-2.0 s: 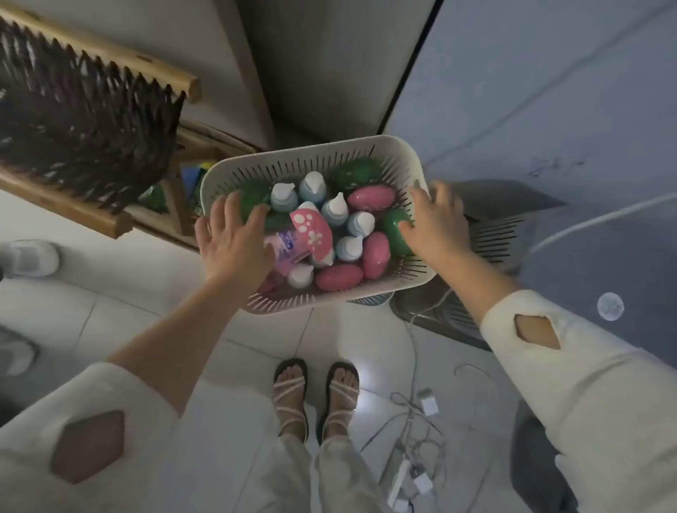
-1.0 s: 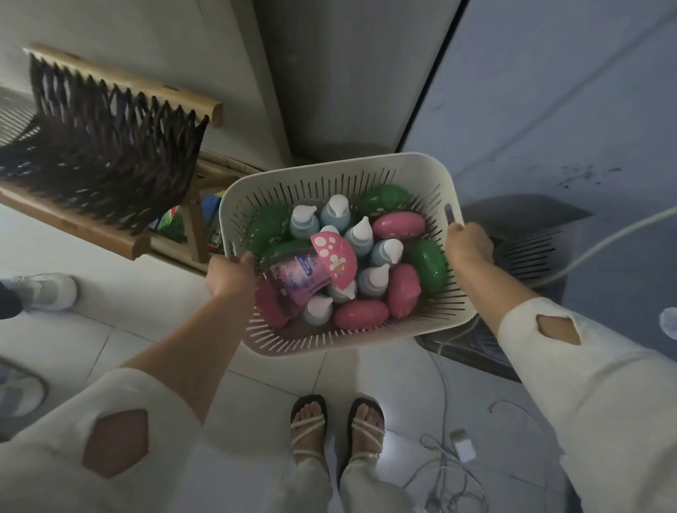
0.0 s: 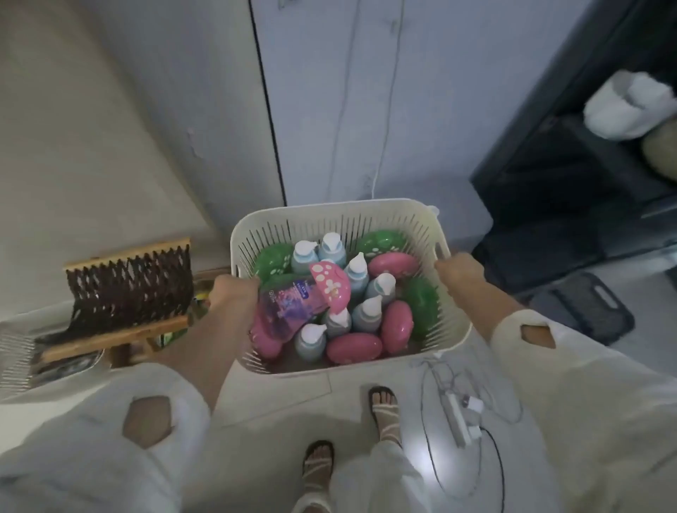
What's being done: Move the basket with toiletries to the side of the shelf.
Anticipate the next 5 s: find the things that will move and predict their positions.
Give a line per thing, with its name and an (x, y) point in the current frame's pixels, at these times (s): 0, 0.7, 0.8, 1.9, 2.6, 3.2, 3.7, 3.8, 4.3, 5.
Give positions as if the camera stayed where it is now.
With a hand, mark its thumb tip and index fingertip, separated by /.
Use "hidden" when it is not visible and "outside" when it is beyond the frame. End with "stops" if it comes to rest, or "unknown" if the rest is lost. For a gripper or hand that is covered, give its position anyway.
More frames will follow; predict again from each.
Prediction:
cream basket of pump bottles and mushroom bottles: (349, 287) outside outside outside hidden hidden hidden hidden hidden hidden
left hand: (258, 279)/(241, 287) (543, 445)/(500, 422) (604, 499)/(552, 468) outside unknown
right hand: (437, 260)/(444, 270) outside outside unknown

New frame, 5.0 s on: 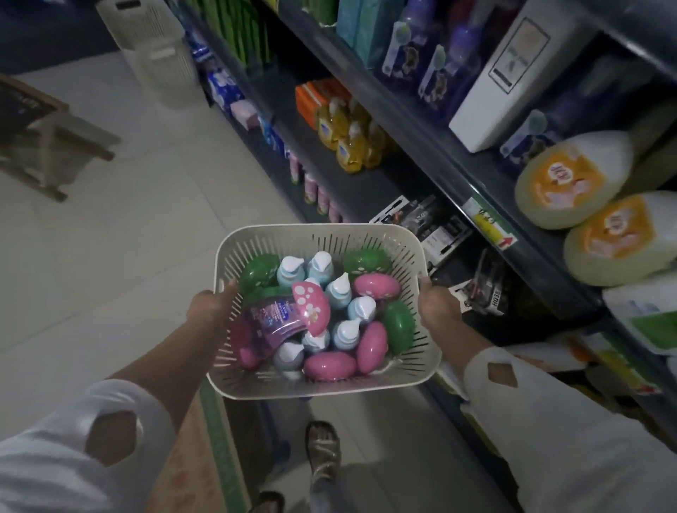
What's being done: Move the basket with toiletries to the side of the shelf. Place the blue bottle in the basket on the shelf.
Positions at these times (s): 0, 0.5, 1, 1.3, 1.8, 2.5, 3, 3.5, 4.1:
left hand: (240, 278)/(225, 310) (249, 299)/(228, 311) (256, 319)/(249, 301) (127, 361)/(124, 322) unknown
right hand: (429, 278)/(427, 300) (417, 279)/(423, 300) (376, 302)/(383, 284) (267, 318)/(280, 278) unknown

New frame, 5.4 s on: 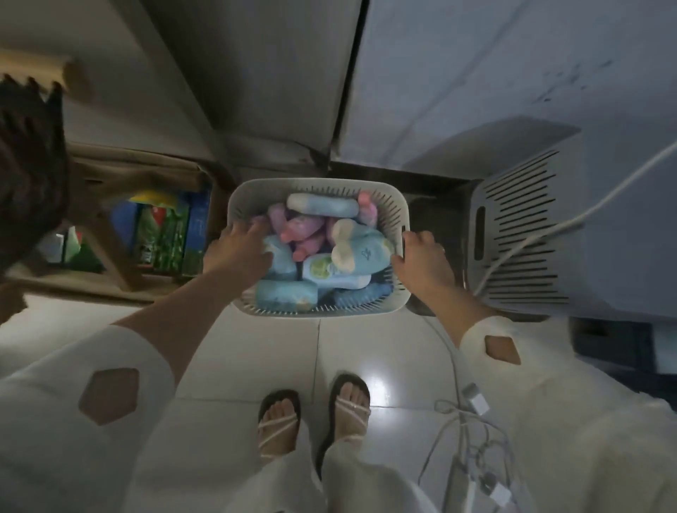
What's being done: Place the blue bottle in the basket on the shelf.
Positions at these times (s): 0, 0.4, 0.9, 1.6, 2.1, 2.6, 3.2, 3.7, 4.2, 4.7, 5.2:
cream basket of blue and pink toiletries: (318, 248) (318, 249) (323, 247) (345, 316) (588, 402) outside hidden hidden hidden hidden hidden
left hand: (270, 248)/(263, 224) (261, 241)/(245, 207) (250, 232)/(233, 237) (202, 258)/(201, 285) (469, 64)/(346, 183) unknown
right hand: (392, 253)/(403, 236) (385, 245)/(408, 219) (407, 228)/(406, 241) (509, 299)/(494, 320) outside unknown

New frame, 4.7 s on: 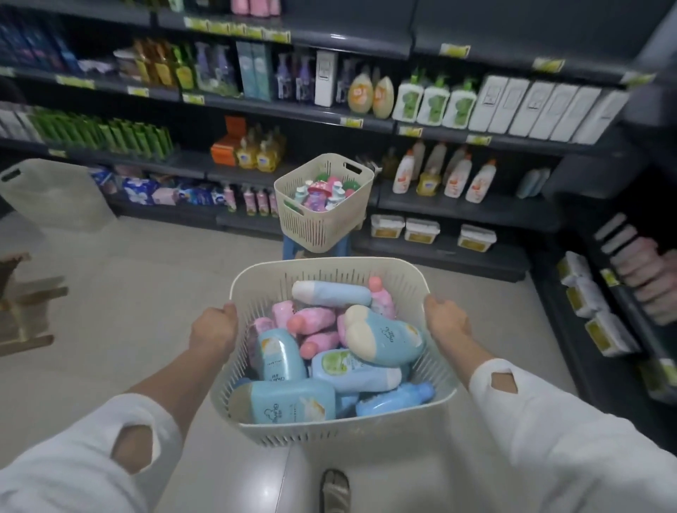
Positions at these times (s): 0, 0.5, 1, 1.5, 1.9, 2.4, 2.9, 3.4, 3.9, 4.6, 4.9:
cream basket of blue and pink toiletries: (334, 350) (339, 266) (326, 253) (328, 255) (333, 252) stops
left hand: (228, 300)/(234, 330) (263, 232)/(264, 256) (264, 226)/(264, 243) (271, 230)/(264, 245) (309, 217)/(301, 214) (376, 165)/(372, 166) (368, 124)/(363, 126) (347, 114)/(342, 118) (333, 140)/(326, 143) (310, 168)/(305, 172) (310, 190)/(306, 193)
right hand: (434, 298)/(434, 318) (415, 230)/(412, 249) (387, 224)/(386, 240) (386, 227)/(381, 248) (380, 226)/(385, 233) (419, 165)/(415, 163) (406, 122)/(402, 123) (383, 105)/(377, 106) (354, 120)/(347, 122) (327, 155)/(321, 158) (324, 170)/(317, 174)

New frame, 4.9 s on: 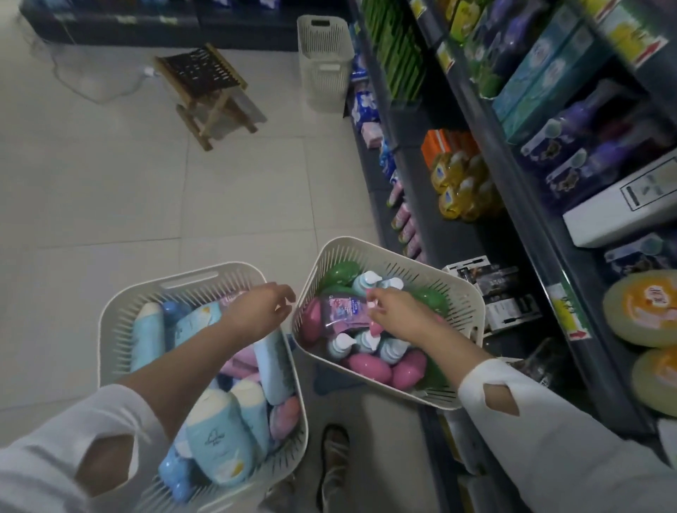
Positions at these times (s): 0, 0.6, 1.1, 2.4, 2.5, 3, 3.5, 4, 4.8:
light blue pump bottle: (366, 283) (367, 283) (369, 285) outside outside hidden outside outside outside
light blue pump bottle: (391, 287) (389, 289) (387, 289) outside outside hidden hidden hidden hidden
left hand: (287, 302)/(292, 297) (365, 285)/(367, 266) (370, 281)/(371, 274) outside unknown
right hand: (370, 306)/(367, 295) (398, 289)/(394, 271) (398, 289)/(396, 275) outside unknown

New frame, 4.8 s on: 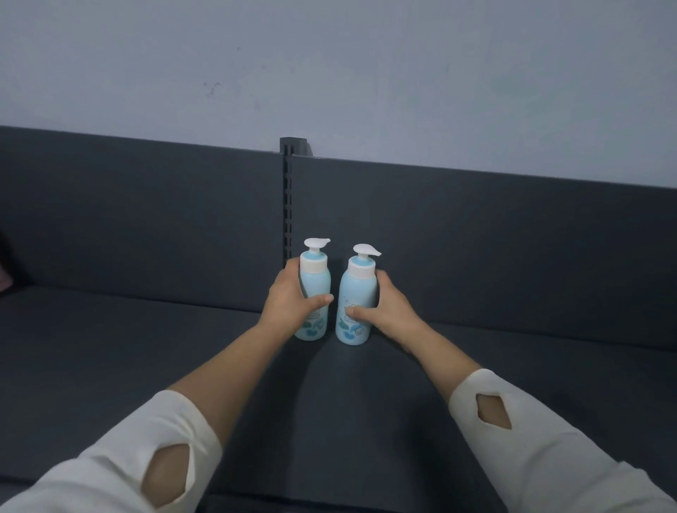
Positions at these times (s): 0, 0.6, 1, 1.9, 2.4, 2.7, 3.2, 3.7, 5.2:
left hand: (331, 293)/(309, 260) (324, 298)/(311, 256) (304, 295)/(291, 267) outside outside outside outside outside outside
right hand: (347, 310)/(362, 272) (350, 309)/(367, 275) (366, 312)/(387, 286) outside outside outside outside outside outside

